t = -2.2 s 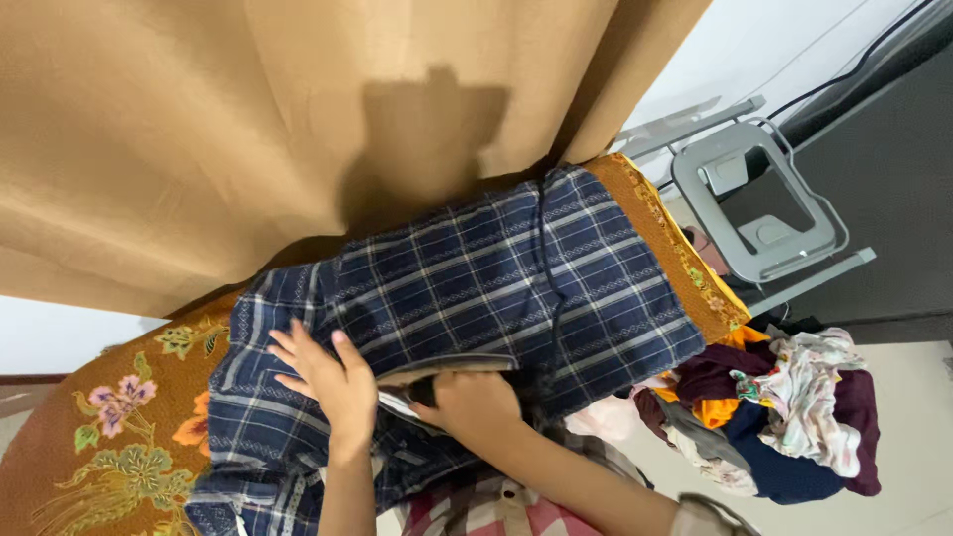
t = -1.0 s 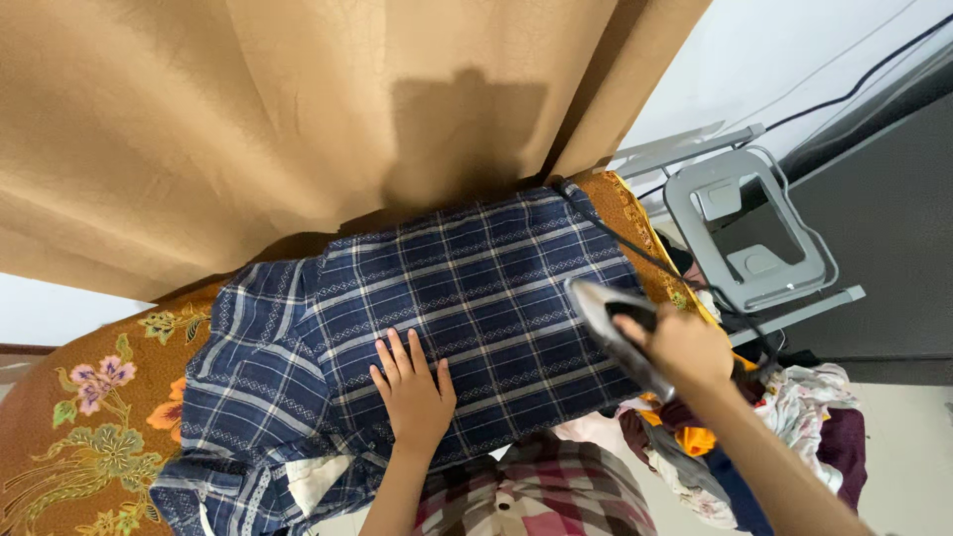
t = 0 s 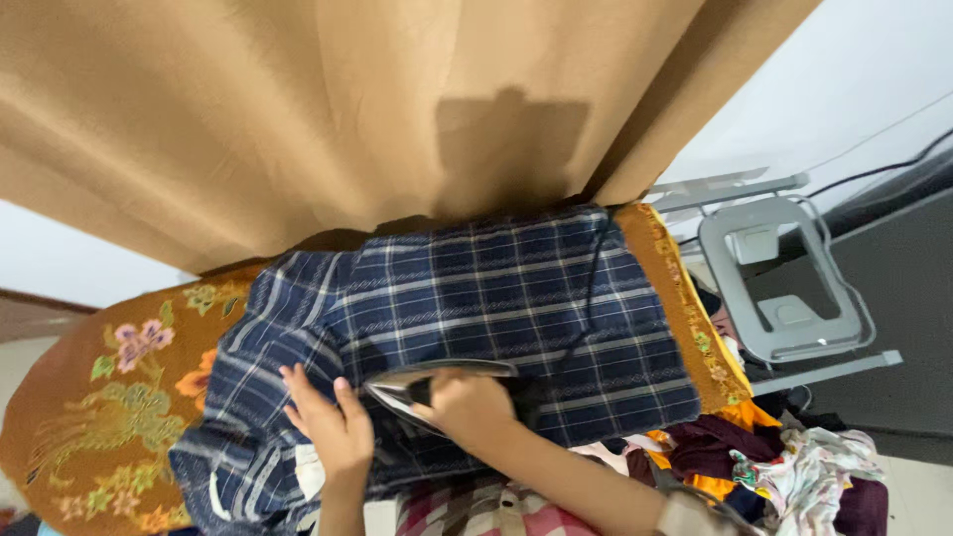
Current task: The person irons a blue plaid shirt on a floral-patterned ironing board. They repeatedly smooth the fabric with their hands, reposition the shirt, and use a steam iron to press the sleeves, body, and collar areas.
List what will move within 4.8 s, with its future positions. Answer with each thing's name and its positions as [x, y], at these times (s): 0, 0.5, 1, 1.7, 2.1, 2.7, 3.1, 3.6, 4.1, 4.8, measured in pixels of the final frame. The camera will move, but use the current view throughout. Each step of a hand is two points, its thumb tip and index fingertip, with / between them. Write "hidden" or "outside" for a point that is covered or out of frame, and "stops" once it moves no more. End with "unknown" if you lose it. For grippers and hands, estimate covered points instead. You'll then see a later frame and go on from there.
blue plaid shirt: [432, 339] [432, 339] [432, 339] [432, 339] [455, 339] [441, 341] [459, 357] [456, 353] [457, 370] [440, 365]
black and silver steam iron: [444, 393] [643, 303] [740, 270] [770, 263] stops
left hand: [341, 382]/[294, 366] [553, 323]/[526, 286] [618, 323]/[593, 286] [275, 350]/[213, 362] [256, 294]/[257, 312] [247, 366]/[254, 360] [292, 405]/[260, 380] [268, 442]/[270, 448] [252, 461]/[231, 440] [531, 359]/[497, 320]
right hand: [411, 413]/[449, 382] [644, 276]/[685, 294] [750, 235]/[795, 252] [658, 269]/[687, 242] [582, 227]/[603, 219] [624, 232]/[622, 241] [669, 283]/[666, 290] [648, 342]/[667, 325] [667, 418]/[688, 393] [602, 263]/[626, 267]

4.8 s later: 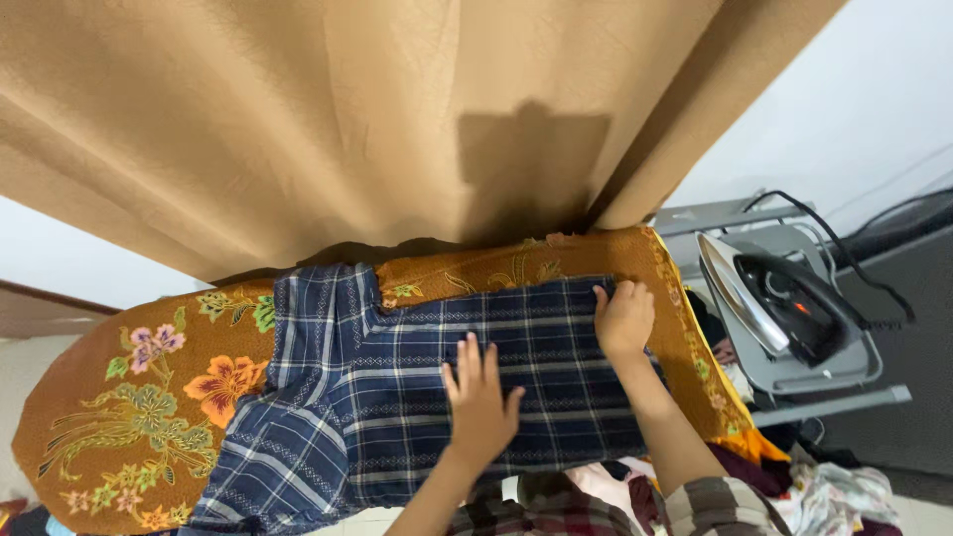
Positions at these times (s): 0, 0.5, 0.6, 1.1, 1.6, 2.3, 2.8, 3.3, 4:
blue plaid shirt: [432, 387] [450, 374] [450, 374] [450, 374] [450, 374] [425, 389] stops
black and silver steam iron: [774, 301] [774, 301] [774, 301] [774, 301] [651, 342] [505, 350] [463, 331] [566, 312] [609, 325]
left hand: [521, 384]/[487, 343] [568, 360]/[537, 324] [584, 346]/[558, 310] [669, 332]/[659, 292] [508, 338]/[474, 311] [361, 334]/[381, 303] [379, 333]/[386, 327] [408, 353]/[385, 323] [302, 356]/[254, 349]
right hand: [596, 287]/[620, 291] [568, 322]/[575, 280] [585, 333]/[585, 294] [774, 256]/[816, 224] [667, 335]/[702, 317] [468, 369]/[511, 342] [430, 340]/[477, 319] [522, 321]/[565, 299] [584, 320]/[638, 317]

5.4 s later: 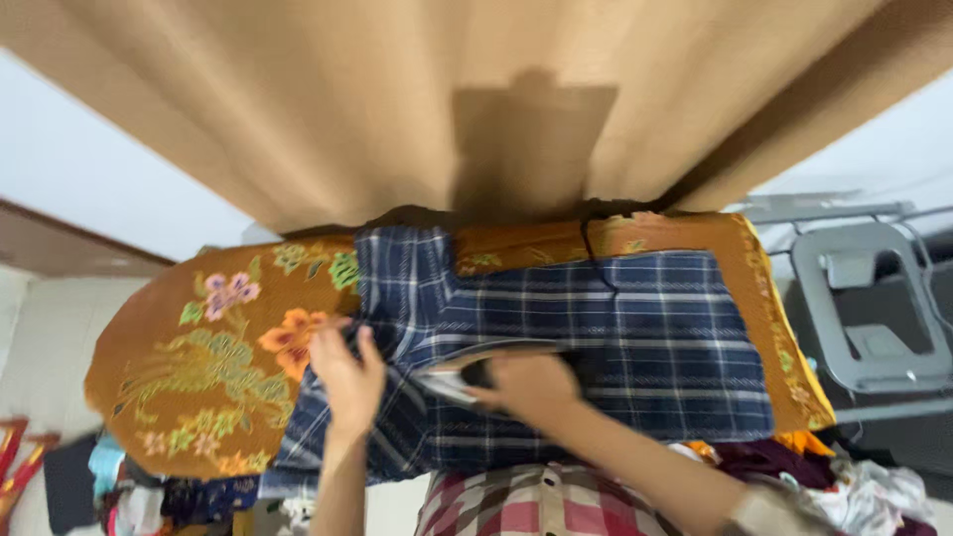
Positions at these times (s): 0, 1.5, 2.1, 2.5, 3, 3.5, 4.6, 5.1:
blue plaid shirt: [514, 354] [514, 354] [526, 353] [512, 401] [510, 414] [508, 529] [377, 88] [480, 233]
black and silver steam iron: [491, 375] [852, 280] stops
left hand: [364, 330]/[346, 324] [428, 293]/[381, 283] [333, 292]/[339, 265] [362, 352]/[363, 360] [355, 480]/[365, 446] outside [296, 158]/[214, 74] [334, 247]/[334, 223]
right hand: [467, 401]/[510, 376] [786, 248]/[836, 214] [697, 261]/[717, 257] [638, 348]/[661, 310] [715, 415]/[699, 376] outside/[677, 490] [526, 206]/[531, 140] [641, 185]/[639, 160]

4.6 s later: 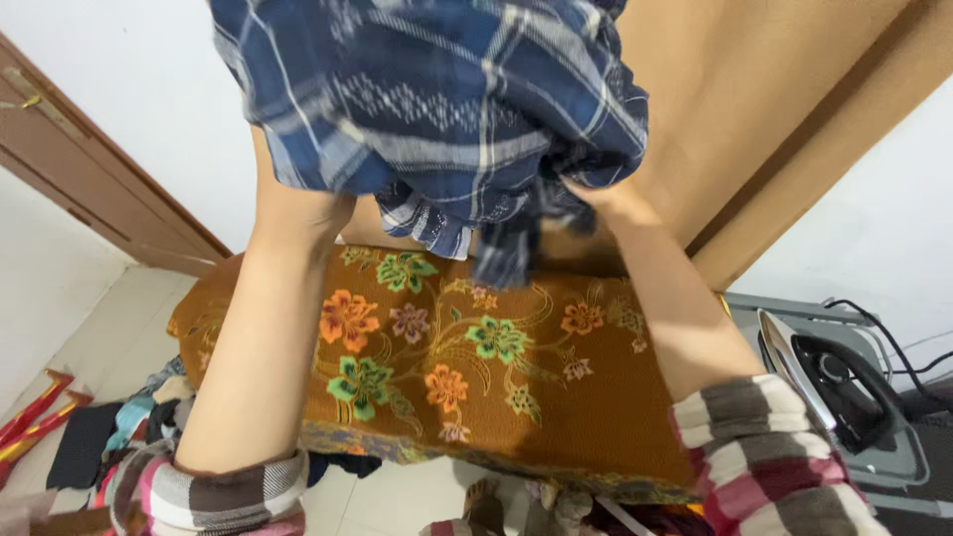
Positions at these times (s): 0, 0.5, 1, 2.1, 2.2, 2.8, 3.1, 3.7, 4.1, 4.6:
blue plaid shirt: [439, 112] [500, 259] [522, 147] [511, 326] [506, 327] [511, 334] [518, 351] [513, 331] [510, 332] [501, 335]
left hand: [370, 118]/[337, 60] [374, 236]/[379, 221] [354, 57]/[359, 47] [386, 415]/[402, 404] [365, 452]/[381, 441] [373, 249]/[363, 257] [386, 238]/[380, 251] [359, 230]/[326, 227] [337, 243]/[340, 233] [361, 296]/[350, 310]
right hand: [544, 243]/[560, 189] [651, 247]/[654, 227] [750, 173]/[764, 159] [683, 404]/[681, 418] [679, 420]/[681, 423] [709, 330]/[716, 350] [689, 292]/[715, 296] [700, 278]/[716, 280] [706, 276]/[718, 284] [705, 338]/[727, 356]

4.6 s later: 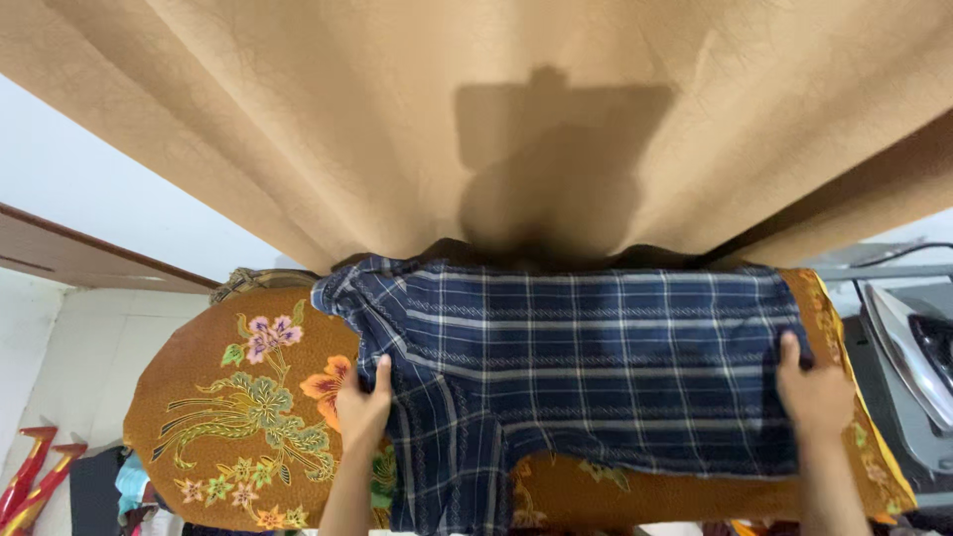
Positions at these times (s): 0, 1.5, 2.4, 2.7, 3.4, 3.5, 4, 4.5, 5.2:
blue plaid shirt: [551, 372] [568, 375] [554, 375] [545, 369] [594, 375] [594, 375] [568, 370] [581, 367] [571, 368]
black and silver steam iron: [916, 350] [916, 350] [916, 350] [916, 350] [916, 350] [916, 350] [824, 365] [585, 422] [725, 404]
left hand: [383, 359]/[372, 372] [361, 344]/[347, 356] [329, 255]/[320, 278] [382, 386]/[353, 390] [641, 432]/[604, 396] [655, 444]/[622, 406] [536, 451]/[516, 462] [529, 469]/[531, 483] [413, 440]/[373, 461]
right hand: [786, 341]/[808, 353] [791, 328]/[822, 369] [789, 267]/[800, 283] [788, 390]/[816, 403] outside outside [885, 398]/[922, 373] [593, 455]/[623, 418] [736, 434]/[782, 407]

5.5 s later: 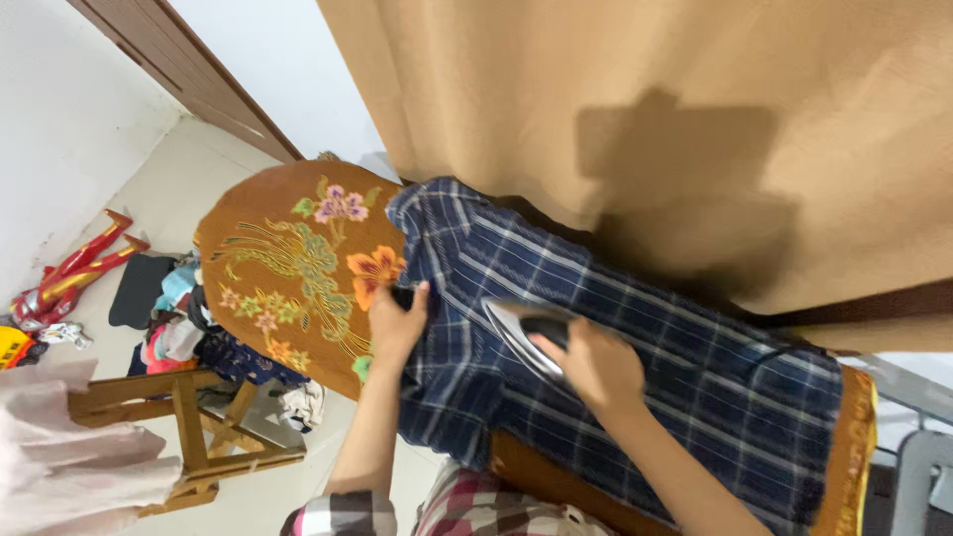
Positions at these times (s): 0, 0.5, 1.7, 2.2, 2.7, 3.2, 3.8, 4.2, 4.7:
blue plaid shirt: [573, 350] [578, 325] [583, 341] stops
black and silver steam iron: [539, 339] [459, 282] [466, 268] [767, 390] [571, 377] [808, 469] [679, 460] [859, 446] [898, 524]
left hand: [422, 286]/[394, 279] [409, 272]/[402, 284] [401, 196]/[380, 186] [518, 279]/[506, 239] [548, 267]/[523, 225] [641, 397]/[643, 350] [668, 366]/[636, 316] [759, 480]/[754, 427] [763, 485]/[759, 433]
right hand: [534, 340]/[579, 336] [441, 271]/[485, 268] [443, 254]/[495, 260] [772, 366]/[825, 407] [566, 378]/[614, 402] [839, 462]/[876, 517] [703, 480]/[744, 497] [917, 445]/[952, 489] outside

